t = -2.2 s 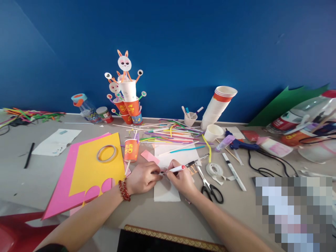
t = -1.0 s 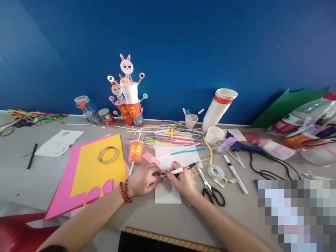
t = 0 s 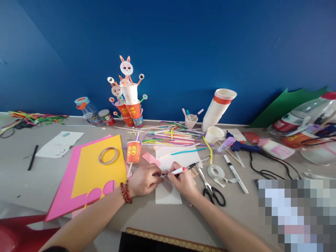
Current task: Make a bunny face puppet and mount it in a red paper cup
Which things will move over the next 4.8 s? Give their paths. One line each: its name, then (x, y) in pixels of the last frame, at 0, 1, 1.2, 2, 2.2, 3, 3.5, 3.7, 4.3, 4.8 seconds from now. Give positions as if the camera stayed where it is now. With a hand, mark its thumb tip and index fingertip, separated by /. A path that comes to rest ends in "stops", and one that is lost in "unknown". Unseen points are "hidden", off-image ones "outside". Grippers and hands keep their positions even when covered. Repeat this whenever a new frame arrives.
white marker with red end: (176, 172) (178, 171) (180, 170) (181, 180) (179, 180) (173, 183) (168, 190) (166, 193) (201, 152) (193, 146)
left hand: (159, 180)/(164, 182) (159, 180)/(164, 182) (159, 180)/(163, 182) (162, 175)/(158, 178) (161, 177)/(159, 181) (163, 187)/(159, 187) (157, 194)/(159, 192) (151, 196)/(161, 194) (156, 170)/(159, 167) (160, 172)/(161, 175)
right hand: (171, 174)/(172, 176) (171, 173)/(173, 176) (172, 172)/(173, 175) (171, 178)/(172, 179) (168, 181)/(168, 181) (172, 177)/(170, 180) (162, 190)/(173, 201) (161, 192)/(171, 202) (200, 154)/(195, 150) (202, 157)/(199, 160)

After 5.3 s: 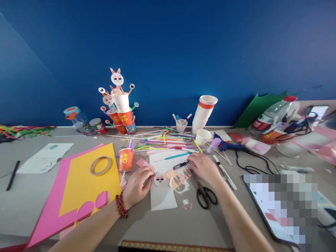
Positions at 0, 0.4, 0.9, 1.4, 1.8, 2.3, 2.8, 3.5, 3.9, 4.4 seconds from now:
white paper sheet: (163, 195) (163, 195) (163, 195) (163, 195) (163, 195) (170, 198) (159, 191) (165, 184) (162, 182) (161, 188)
peach paper sheet with cutouts: (176, 180) (176, 180) (176, 180) (176, 180) (176, 180) (172, 177) (172, 181) (173, 175) (172, 175) (169, 176)
left hand: (152, 177)/(155, 178) (152, 179)/(157, 176) (162, 188)/(161, 170) (159, 185)/(162, 170) (154, 185)/(162, 169) (165, 198)/(173, 184) (156, 218)/(166, 191) (157, 195)/(164, 191) (162, 236)/(174, 234) (168, 206)/(172, 190)
right hand: (193, 162)/(188, 163) (192, 161)/(187, 162) (192, 161)/(187, 162) (184, 166)/(179, 163) (188, 162)/(183, 160) (185, 196)/(176, 184) (183, 208)/(175, 188) (179, 204)/(171, 194) (173, 201)/(168, 182) (175, 183)/(169, 175)

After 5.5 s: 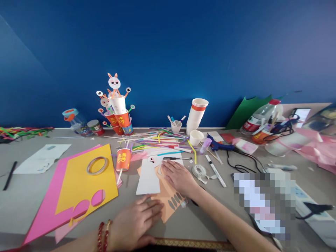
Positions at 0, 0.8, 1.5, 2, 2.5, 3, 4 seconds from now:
paper bunny face cutout: (153, 161) (153, 161) (153, 161) (153, 161) (148, 168) (146, 173) (145, 166)
peach paper sheet with cutouts: (169, 196) (168, 189) (169, 191) (167, 192) (167, 192) (167, 192) (168, 185)
left hand: (155, 246)/(167, 215) (149, 192)/(153, 174) (150, 189)/(152, 172) (147, 176)/(152, 164) (145, 172)/(148, 163) (141, 177)/(151, 165) (156, 210)/(164, 185)
right hand: (166, 176)/(161, 166) (169, 211)/(164, 194) (167, 207)/(170, 188) (166, 213)/(170, 188) (168, 212)/(170, 189) (169, 212)/(170, 190) (164, 204)/(171, 184)

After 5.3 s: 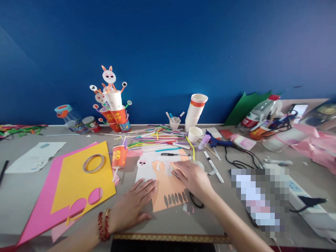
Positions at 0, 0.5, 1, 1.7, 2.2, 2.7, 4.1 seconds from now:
black gel pen: (171, 155) (161, 169) (176, 185) (187, 200) (176, 202) (179, 198) (175, 202)
black pen cap: hidden (154, 169) (161, 187) (149, 203) (145, 221) (142, 221) (140, 220)
left hand: (150, 216)/(158, 189) (150, 185)/(152, 169) (164, 191)/(158, 191) (149, 211)/(146, 214) (148, 220)/(160, 206) (148, 222)/(157, 210) (148, 225)/(155, 213)
right hand: (178, 169)/(172, 165) (164, 170)/(165, 169) (165, 176)/(171, 184) (174, 196)/(176, 197) (166, 202)/(165, 203) (170, 196)/(171, 202) (166, 199)/(167, 204)

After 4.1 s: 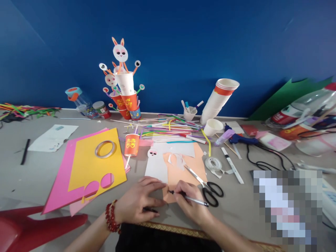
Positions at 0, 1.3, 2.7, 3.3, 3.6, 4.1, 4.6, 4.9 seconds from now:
right hand: (178, 193)/(179, 199) (177, 193)/(179, 198) (177, 195)/(178, 201) (178, 198)/(178, 204) (178, 199)/(178, 205) (178, 192)/(179, 198) stops

